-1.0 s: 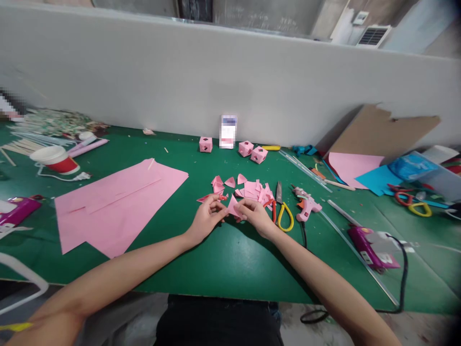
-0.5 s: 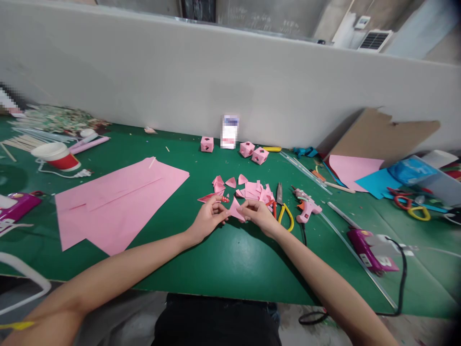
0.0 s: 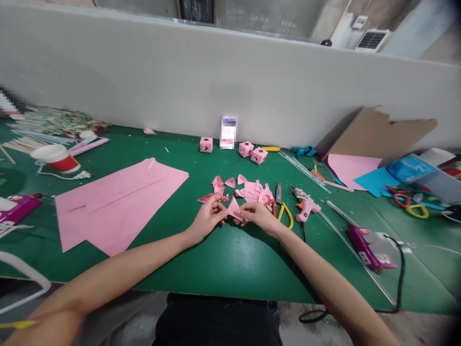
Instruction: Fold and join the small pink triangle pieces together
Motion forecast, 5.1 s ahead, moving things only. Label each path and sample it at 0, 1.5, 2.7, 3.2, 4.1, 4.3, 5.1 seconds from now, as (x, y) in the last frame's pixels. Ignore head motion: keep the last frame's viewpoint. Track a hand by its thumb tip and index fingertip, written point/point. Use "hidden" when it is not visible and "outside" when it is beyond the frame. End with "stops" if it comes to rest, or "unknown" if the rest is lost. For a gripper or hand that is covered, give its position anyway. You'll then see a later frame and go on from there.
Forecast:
right hand: (236, 212)/(235, 217) (238, 213)/(241, 222) (239, 211)/(237, 214) (239, 209)/(235, 210) (239, 210)/(239, 212) (239, 210)/(240, 214) (242, 207)/(241, 207)

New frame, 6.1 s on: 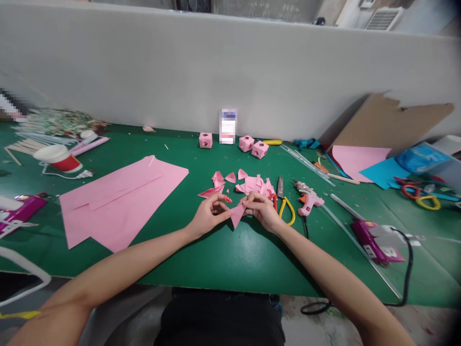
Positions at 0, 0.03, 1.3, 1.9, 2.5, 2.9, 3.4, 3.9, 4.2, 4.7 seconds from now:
small folded pink paper piece: (237, 213) (237, 213) (233, 210) (234, 209) (234, 207) (232, 205) (230, 202) (224, 203) (225, 200) (229, 195)
left hand: (234, 213)/(228, 202) (234, 213)/(228, 202) (231, 208)/(226, 199) (231, 206)/(225, 196) (230, 204)/(223, 191) (230, 203)/(222, 190) (228, 201)/(221, 191) (233, 208)/(225, 192) (231, 205)/(225, 190) (231, 205)/(228, 189)
right hand: (244, 203)/(251, 207) (244, 203)/(251, 207) (239, 201)/(241, 207) (237, 202)/(242, 208) (234, 207)/(240, 212) (230, 212)/(234, 218) (229, 213)/(234, 219) (228, 219)/(231, 219) (231, 212)/(232, 217) (236, 205)/(233, 214)

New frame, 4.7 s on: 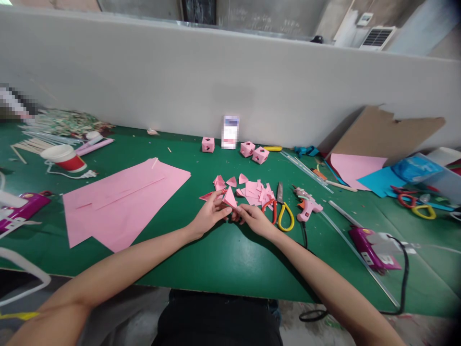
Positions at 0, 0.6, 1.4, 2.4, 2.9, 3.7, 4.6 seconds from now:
right hand: (236, 208)/(233, 218) (236, 210)/(231, 220) (232, 216)/(229, 224) (233, 218)/(232, 207) (234, 216)/(235, 210) (238, 211)/(237, 211) (236, 214)/(238, 198)

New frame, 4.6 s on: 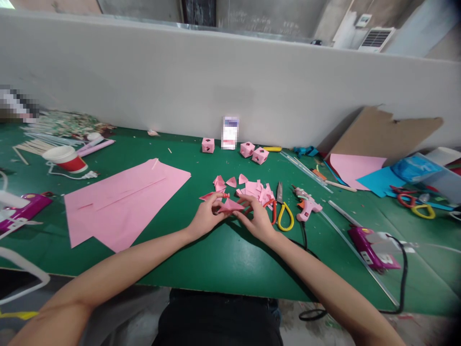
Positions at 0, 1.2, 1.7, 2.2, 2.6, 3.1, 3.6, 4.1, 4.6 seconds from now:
small folded pink paper piece: (231, 206) (231, 208) (230, 208) (231, 211) (228, 210) (232, 218) (232, 219) (230, 219) (233, 213)
left hand: (232, 212)/(228, 198) (230, 213)/(229, 198) (230, 213)/(230, 198) (231, 212)/(231, 198) (231, 211)/(230, 198) (230, 212)/(230, 200) (230, 214)/(231, 201) (232, 217)/(233, 202) (226, 203)/(227, 198)
right hand: (236, 214)/(238, 198) (236, 214)/(234, 212) (237, 213)/(234, 211) (240, 213)/(233, 208) (237, 212)/(231, 211) (232, 215)/(230, 213) (232, 217)/(231, 216) (231, 220)/(230, 218) (235, 213)/(236, 215)

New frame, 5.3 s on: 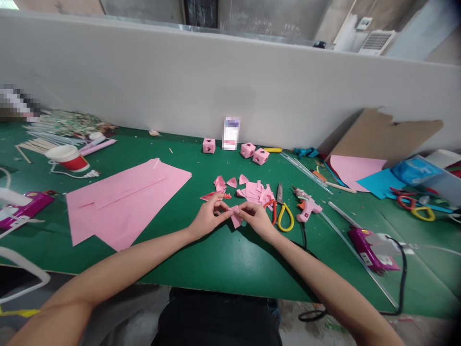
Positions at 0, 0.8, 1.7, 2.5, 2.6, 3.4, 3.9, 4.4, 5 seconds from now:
right hand: (235, 210)/(235, 213) (236, 209)/(237, 213) (235, 210)/(236, 213) (236, 209)/(236, 214) (236, 209)/(238, 215) (234, 211)/(239, 217) (230, 218)/(233, 223) (230, 218)/(235, 224) (231, 214)/(234, 223)

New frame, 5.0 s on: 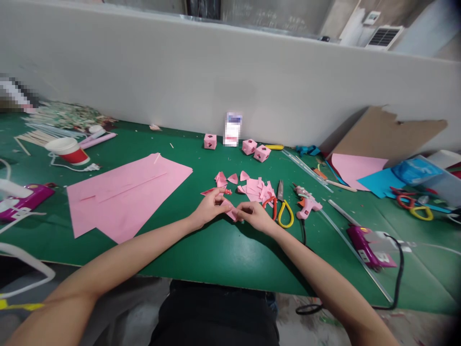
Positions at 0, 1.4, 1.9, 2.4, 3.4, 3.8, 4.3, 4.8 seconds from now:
small folded pink paper piece: (230, 210) (230, 208) (228, 206) (230, 204) (234, 200) (234, 200) (233, 198) (232, 197)

